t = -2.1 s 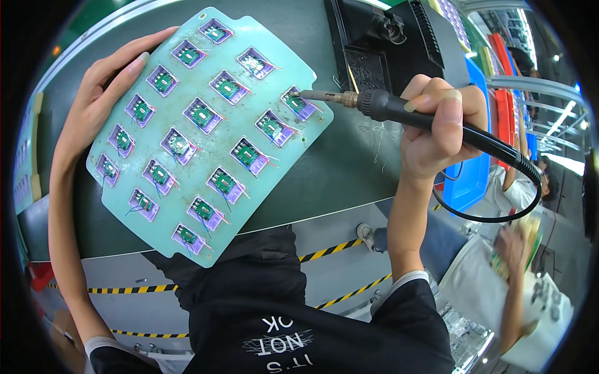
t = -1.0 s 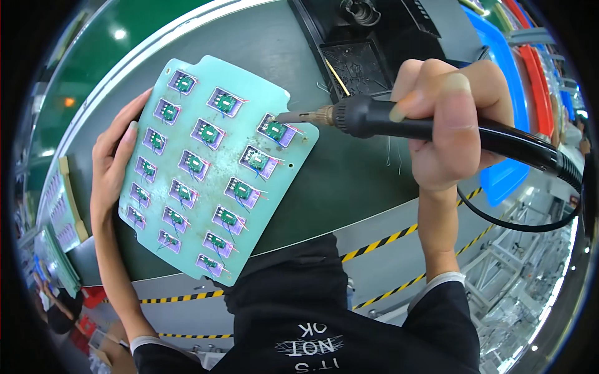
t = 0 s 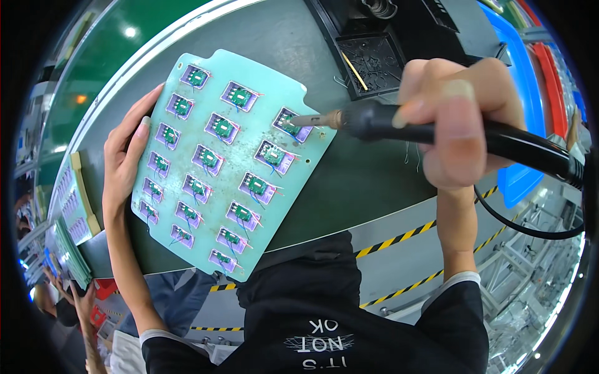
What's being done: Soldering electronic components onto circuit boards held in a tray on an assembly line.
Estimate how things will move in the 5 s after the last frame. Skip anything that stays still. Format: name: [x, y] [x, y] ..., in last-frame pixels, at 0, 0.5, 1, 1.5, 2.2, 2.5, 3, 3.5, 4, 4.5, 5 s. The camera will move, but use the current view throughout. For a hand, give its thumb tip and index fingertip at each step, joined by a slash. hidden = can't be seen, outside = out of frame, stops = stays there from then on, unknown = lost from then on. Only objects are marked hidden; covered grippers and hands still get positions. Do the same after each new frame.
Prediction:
black soldering iron: [393, 123] [444, 105] [369, 145] [369, 149] [443, 103] [437, 95] [402, 131] [374, 155] [363, 157] [369, 158] [370, 185]
mint-green cover plate with cutouts: [217, 162] [218, 164] [217, 173] [216, 174] [214, 175] [216, 171] [219, 167] [220, 163] [219, 163] [222, 161] [215, 169]
tray of circuit boards in purple housings: [210, 160] [213, 160] [209, 174] [208, 175] [206, 176] [207, 173] [208, 170] [214, 162] [215, 162] [218, 160] [206, 173]
right hand: [462, 105]/[437, 111] [528, 91]/[495, 84] [441, 130]/[430, 129] [432, 135]/[423, 129] [534, 91]/[496, 108] [526, 76]/[482, 93] [483, 113]/[467, 121] [441, 168]/[434, 133] [414, 199]/[414, 144] [424, 183]/[427, 139] [395, 199]/[411, 180]

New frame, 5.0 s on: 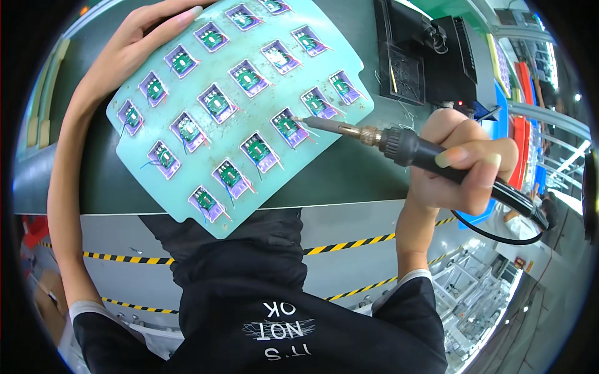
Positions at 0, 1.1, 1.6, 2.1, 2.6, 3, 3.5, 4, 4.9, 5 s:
black soldering iron: [426, 155] [400, 157] [442, 140] [429, 143] [403, 174] [379, 183] [370, 185] [366, 183] [425, 166] [431, 159]
mint-green cover plate with cutouts: [232, 103] [236, 106] [235, 105] [234, 104] [232, 110] [229, 114] [227, 116] [228, 114] [231, 107] [231, 107]
right hand: [439, 171]/[463, 157] [456, 162]/[444, 161] [509, 155]/[481, 152] [496, 151]/[476, 152] [470, 182]/[445, 181] [444, 200]/[422, 190] [429, 201]/[412, 192] [422, 197]/[408, 188] [499, 173]/[459, 170] [502, 166]/[469, 164]

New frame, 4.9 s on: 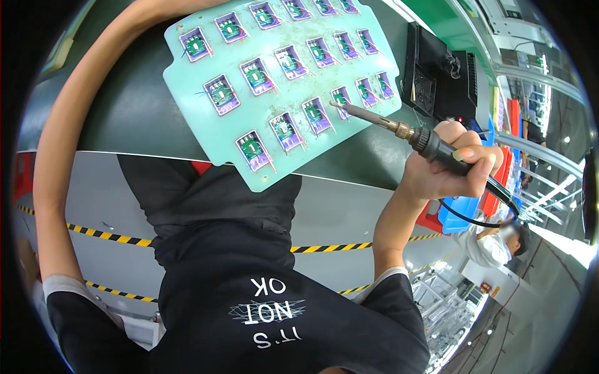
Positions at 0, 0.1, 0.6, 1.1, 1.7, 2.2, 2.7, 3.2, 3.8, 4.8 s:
black soldering iron: [440, 151] [443, 148] [452, 142] [428, 155] [398, 163] [397, 171] [386, 178] [385, 172] [382, 175] [446, 169]
mint-green cover plate with cutouts: [284, 75] [285, 74] [297, 71] [304, 63] [305, 65] [302, 66] [300, 67] [297, 68] [299, 69] [273, 80]
tray of circuit boards in purple housings: [280, 70] [280, 70] [294, 66] [303, 59] [304, 62] [302, 63] [299, 64] [297, 65] [298, 65] [270, 73]
right hand: [492, 159]/[464, 157] [493, 156]/[470, 155] [500, 153]/[477, 154] [495, 169]/[464, 156] [463, 190]/[433, 163] [461, 219]/[429, 166] [455, 226]/[416, 174] [462, 212]/[417, 166] [458, 233]/[416, 169] [507, 194]/[471, 173]

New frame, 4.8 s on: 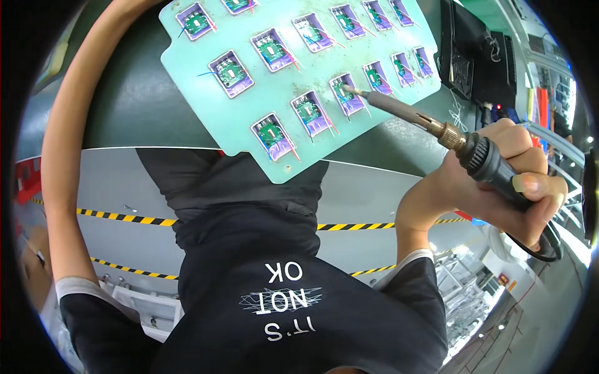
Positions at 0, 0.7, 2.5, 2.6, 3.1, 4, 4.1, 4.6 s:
black soldering iron: [498, 172] [502, 167] [421, 183] [419, 183] [418, 184] [543, 92] [539, 93] [530, 100]
mint-green cover plate with cutouts: [299, 54] [320, 46] [321, 43] [320, 42] [322, 44] [303, 44] [311, 44] [317, 36]
tray of circuit boards in purple housings: [296, 47] [317, 37] [321, 40] [319, 39] [321, 40] [300, 41] [312, 38] [314, 36]
right hand: [553, 211]/[525, 183] [537, 198]/[526, 176] [486, 270]/[462, 196] [489, 260]/[462, 194] [484, 268]/[459, 195] unknown

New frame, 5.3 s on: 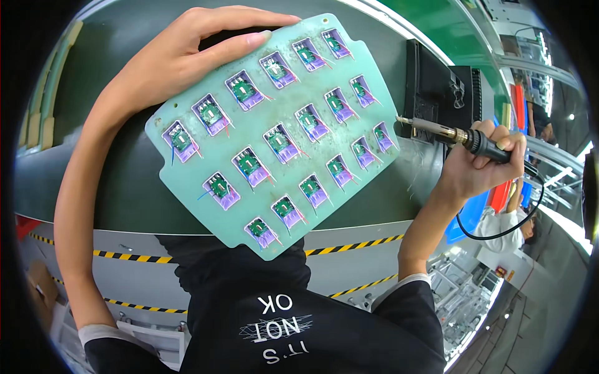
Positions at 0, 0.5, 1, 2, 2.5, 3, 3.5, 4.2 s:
black soldering iron: [487, 148] [480, 147] [480, 171] [478, 148] [471, 133] [472, 131] [464, 141] [496, 137]
mint-green cover plate with cutouts: [285, 133] [283, 133] [294, 138] [297, 138] [305, 139] [291, 135] [281, 135] [286, 138]
tray of circuit boards in purple housings: [283, 141] [283, 142] [296, 146] [299, 146] [308, 144] [291, 148] [282, 148] [290, 137]
left hand: [258, 38]/[288, 26] [244, 41]/[283, 3] [269, 46]/[301, 19] [265, 39]/[292, 25] [271, 39]/[296, 23] [258, 41]/[288, 27] [252, 41]/[282, 26] [245, 13]/outside
right hand: [525, 144]/[502, 149] [518, 138]/[498, 145] [528, 185]/[502, 178] [520, 136]/[497, 148] [512, 120]/[493, 134] [508, 114]/[490, 128] [518, 137]/[489, 142] [545, 155]/[517, 152]

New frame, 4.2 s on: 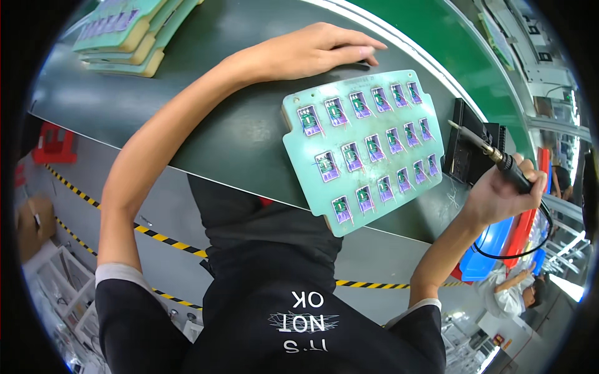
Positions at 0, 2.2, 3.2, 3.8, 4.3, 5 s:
black soldering iron: [511, 170] hidden [500, 131] [502, 128] [522, 164] [524, 160]
mint-green cover plate with cutouts: [370, 150] [375, 155] [379, 152] [383, 146] [406, 83] [424, 15]
tray of circuit boards in purple housings: [373, 150] [379, 153] [381, 151] [387, 147] [422, 102] [438, 26]
left hand: [368, 52]/[381, 47] [303, 204]/[283, 154] [312, 190]/[308, 162] [315, 169]/[311, 160] [361, 63]/[361, 58] [417, 29]/[416, 35]

